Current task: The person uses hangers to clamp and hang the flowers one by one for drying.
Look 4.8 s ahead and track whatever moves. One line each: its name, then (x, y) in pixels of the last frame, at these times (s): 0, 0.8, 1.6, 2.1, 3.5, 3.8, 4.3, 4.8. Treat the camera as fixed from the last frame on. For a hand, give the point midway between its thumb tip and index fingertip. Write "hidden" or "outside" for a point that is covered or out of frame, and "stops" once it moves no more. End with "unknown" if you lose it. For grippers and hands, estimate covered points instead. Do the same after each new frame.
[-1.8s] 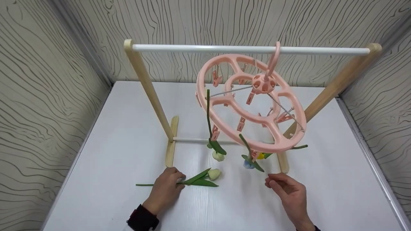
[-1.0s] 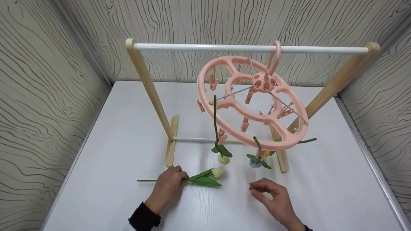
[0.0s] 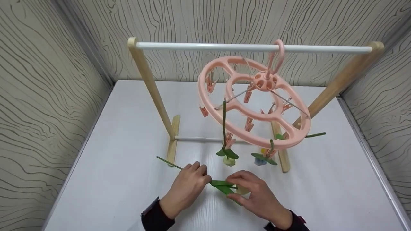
white tulip: (205, 180) (217, 178) (226, 172) (224, 170) (212, 169) (206, 168) (203, 166) (202, 166)
left hand: (211, 185) (222, 182) (222, 181) (219, 168) (214, 169) (208, 167) (205, 166) (205, 165)
right hand: (231, 194) (232, 190) (238, 187) (235, 188) (226, 186) (224, 174) (220, 146) (218, 131)

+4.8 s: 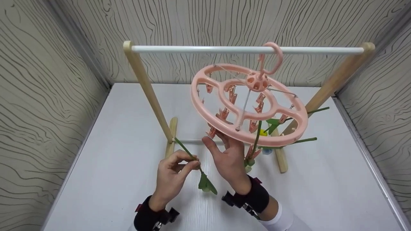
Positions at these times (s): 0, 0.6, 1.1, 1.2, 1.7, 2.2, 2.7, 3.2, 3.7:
white tulip: (200, 168) (199, 165) (198, 154) (199, 151) (205, 145) (208, 144) stops
left hand: (202, 167) (202, 164) (202, 154) (203, 152) (209, 146) (212, 146) (211, 145) stops
right hand: (215, 133) (217, 137) (218, 140) (217, 142) (217, 143) (217, 142) (217, 144) (216, 146) (223, 149)

